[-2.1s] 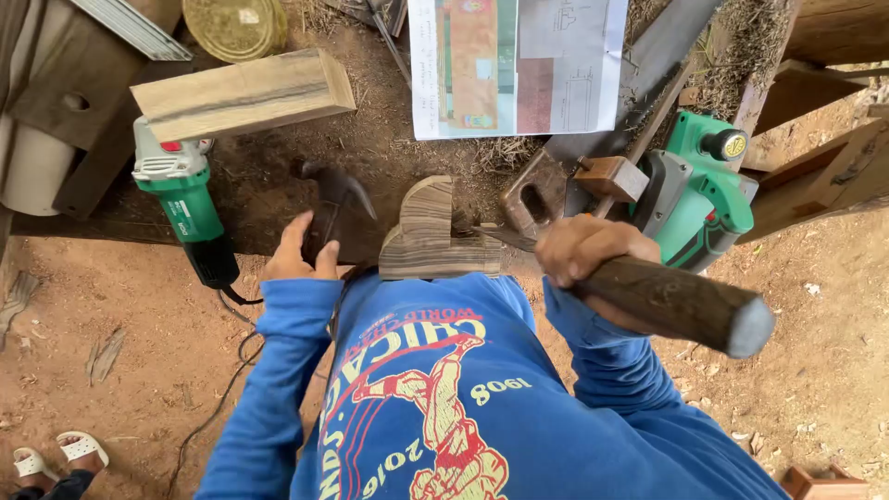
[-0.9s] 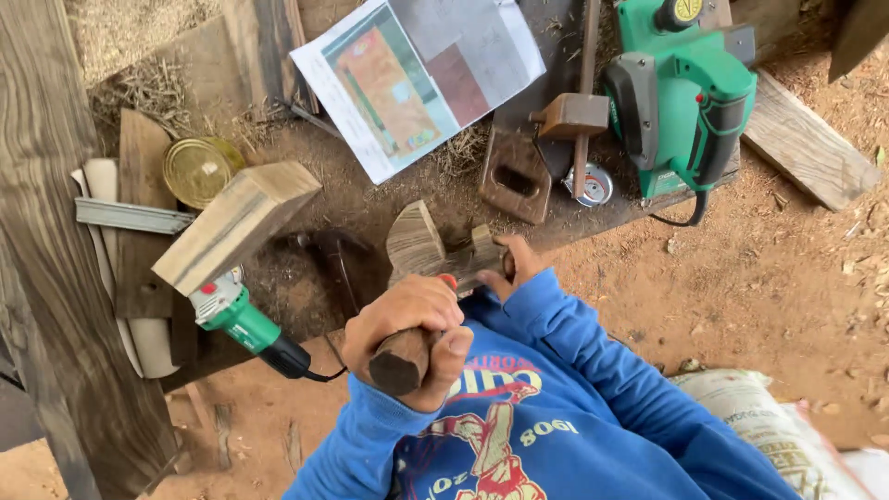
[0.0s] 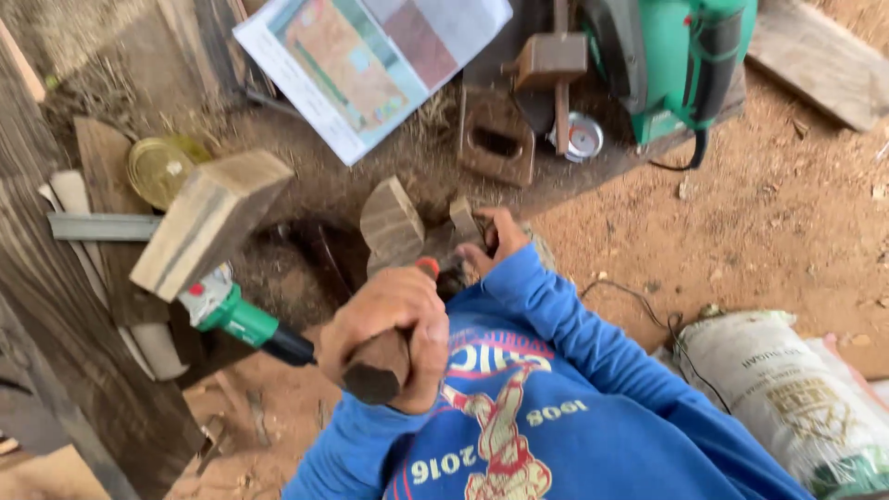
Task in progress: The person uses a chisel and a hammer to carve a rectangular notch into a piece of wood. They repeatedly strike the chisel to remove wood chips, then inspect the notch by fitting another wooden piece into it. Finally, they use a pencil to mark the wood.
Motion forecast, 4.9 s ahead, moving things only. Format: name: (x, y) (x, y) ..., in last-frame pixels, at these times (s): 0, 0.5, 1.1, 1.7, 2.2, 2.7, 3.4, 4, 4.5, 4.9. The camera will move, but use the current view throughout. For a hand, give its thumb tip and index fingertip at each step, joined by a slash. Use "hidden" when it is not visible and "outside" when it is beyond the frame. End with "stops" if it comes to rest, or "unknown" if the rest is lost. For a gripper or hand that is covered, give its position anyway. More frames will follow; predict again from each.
wood-handled chisel with red collar: (406, 312) (430, 327) (415, 313) (421, 284) (423, 289) (418, 305) (429, 307) (340, 403) outside outside
notched wood piece with scalloped edge: (408, 233) (409, 252) (406, 251) (409, 237) (404, 250) (406, 250) (404, 255) (394, 271) (383, 275) (383, 275)
left hand: (432, 320)/(411, 312) (473, 376)/(445, 377) (447, 337)/(425, 328) (440, 318)/(416, 310) (450, 318)/(425, 312) (437, 339)/(419, 337) (460, 343)/(438, 342) outside/(318, 488) outside outside
right hand: (461, 260)/(480, 225) (460, 253)/(481, 217) (463, 252)/(482, 220) (462, 261)/(481, 227) (460, 257)/(477, 222) (459, 265)/(477, 229) (458, 268)/(476, 232) (453, 308)/(451, 251) (429, 289)/(419, 249) (432, 305)/(446, 240)

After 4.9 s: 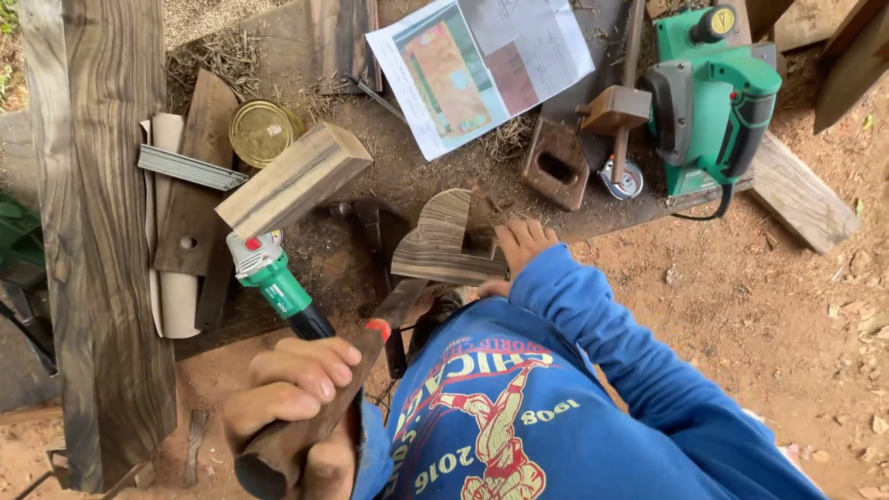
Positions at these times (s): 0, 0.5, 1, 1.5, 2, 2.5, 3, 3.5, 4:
wood-handled chisel with red collar: (361, 350) (490, 280) (574, 268) (579, 253) (568, 269) (599, 226) (567, 228) (555, 234) (540, 250)
claw hammer: (378, 264) (378, 264) (378, 264) (378, 264) (378, 264) (388, 274) (367, 303) (378, 257) (466, 330)
notched wood piece with scalloped edge: (442, 244) (442, 244) (454, 237) (447, 241) (490, 233) (459, 234) stops
left hand: (324, 460)/(304, 399) (467, 469)/(484, 368) (618, 304)/(576, 274) (612, 294)/(568, 270) (610, 299)/(569, 280) (417, 315)/(383, 300) (397, 353)/(377, 334) (404, 301)/(373, 270) (473, 358)/(535, 310)
right hand: (480, 289)/(503, 233) (502, 286)/(528, 224) (495, 285)/(507, 232) (497, 293)/(501, 237) (511, 288)/(547, 199) (567, 248)/(576, 235) (535, 258)/(549, 239) (520, 264)/(531, 248) (506, 279)/(517, 264)

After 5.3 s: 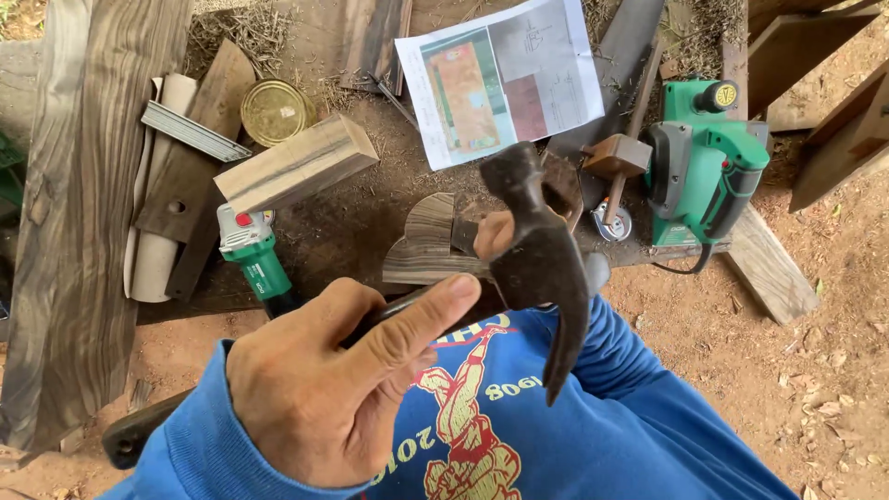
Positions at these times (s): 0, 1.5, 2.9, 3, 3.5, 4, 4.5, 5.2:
wood-handled chisel with red collar: (493, 242) (506, 240) (475, 234) (486, 227) (471, 231) (539, 191) (500, 198) (462, 241)
claw hammer: (417, 308) (432, 328) (365, 329) (392, 331) (360, 342) (386, 298) (352, 279) (363, 295)
left hand: (416, 350)/(451, 272) (430, 366)/(493, 312) (399, 351)/(435, 282) (391, 360)/(438, 290) (399, 347)/(419, 280) (380, 335)/(362, 247) (366, 325)/(350, 292) (370, 338)/(353, 296)
right hand: (496, 249)/(489, 242) (464, 274)/(471, 265) (442, 242)/(446, 230) (442, 245)/(449, 242) (434, 246)/(442, 238) (491, 229)/(459, 200) (493, 229)/(477, 175) (432, 245)/(437, 238)

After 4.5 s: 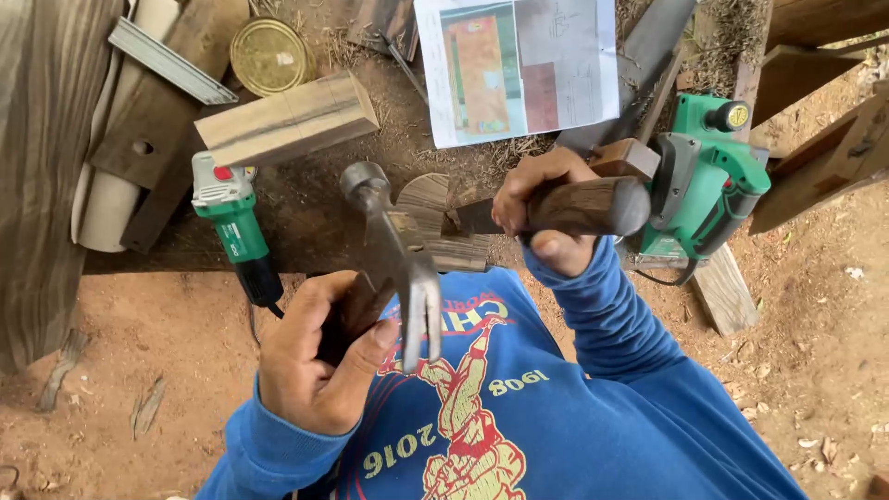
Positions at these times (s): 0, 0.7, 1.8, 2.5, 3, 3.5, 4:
wood-handled chisel with red collar: (549, 211) (487, 248) (509, 236) (559, 245) (430, 225) (395, 264) (431, 262)
claw hammer: (378, 278) (395, 298) (251, 266) (217, 208) (217, 221) stops
notched wood piece with scalloped edge: (435, 226) (435, 226) (435, 226) (435, 226) (435, 226) (467, 260) (473, 291)
left hand: (388, 328)/(372, 290) (399, 345)/(380, 297) (259, 277)/(225, 264) (230, 213)/(189, 198) (443, 248)/(442, 236) (423, 285)/(397, 268) (453, 298)/(430, 271)
right hand: (540, 243)/(524, 184) (455, 248)/(460, 241) (480, 323)/(453, 318) (486, 336)/(483, 335) (445, 309)/(446, 289) (492, 304)/(501, 272) (505, 276)/(501, 259)

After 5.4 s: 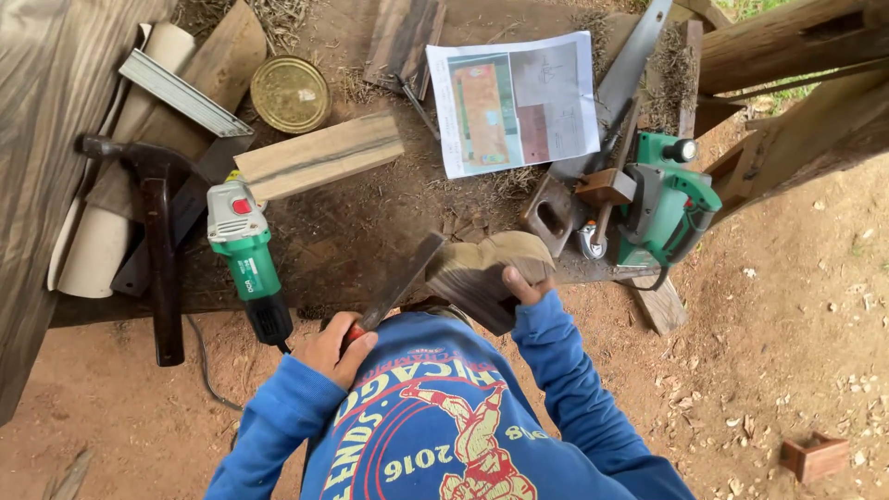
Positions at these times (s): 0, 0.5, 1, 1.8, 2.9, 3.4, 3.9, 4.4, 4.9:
wood-handled chisel with red collar: (378, 308) (353, 327) (343, 316) (366, 319) (402, 308) (415, 301) (399, 262) (402, 308) (401, 314)
notched wood piece with scalloped edge: (486, 275) (468, 278) (460, 261) (463, 252) stops
left hand: (370, 339)/(358, 322) (350, 371)/(334, 343) (317, 399)/(304, 342) (325, 407)/(324, 339) (386, 412)/(376, 332) (421, 382)/(390, 317) (375, 318)/(376, 279) (389, 413)/(370, 341) (379, 430)/(369, 350)
right hand: (509, 271)/(506, 250) (488, 255)/(489, 246) (468, 261)/(491, 238) (448, 295)/(502, 224) (448, 291)/(506, 222) (444, 290)/(502, 226) (454, 294)/(503, 228) stops

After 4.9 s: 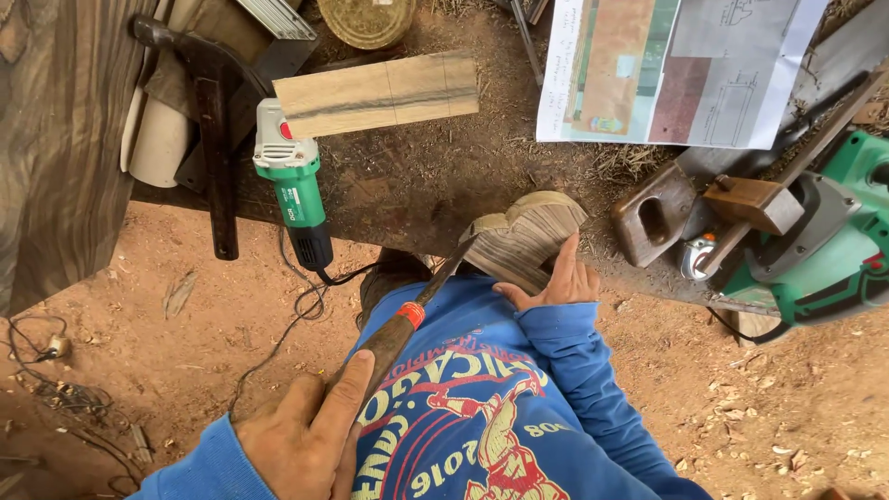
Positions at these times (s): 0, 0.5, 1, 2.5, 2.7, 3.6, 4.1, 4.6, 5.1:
wood-handled chisel with red collar: (406, 321) (421, 322) (449, 310) (468, 325) (463, 328) (502, 308) (516, 318) (465, 357) (446, 399)
notched wood piece with scalloped edge: (524, 242) (527, 246) (533, 244) (569, 249) (569, 249) (569, 249) (569, 249) (563, 236) (558, 224)
left hand: (345, 436)/(356, 356) (357, 431)/(387, 354) (403, 413)/(419, 342) (439, 413)/(445, 384) (422, 432)/(442, 412) (482, 396)/(491, 387) (542, 405)/(548, 386) (525, 354)/(505, 365) (506, 416)/(473, 417)
right hand: (493, 289)/(578, 232) (498, 289)/(581, 233) (500, 293)/(583, 236) (418, 349)/(438, 332) (408, 340)/(437, 331) (448, 318)/(471, 314) (461, 303)/(486, 304) (500, 290)/(493, 240) (555, 243)/(565, 209)

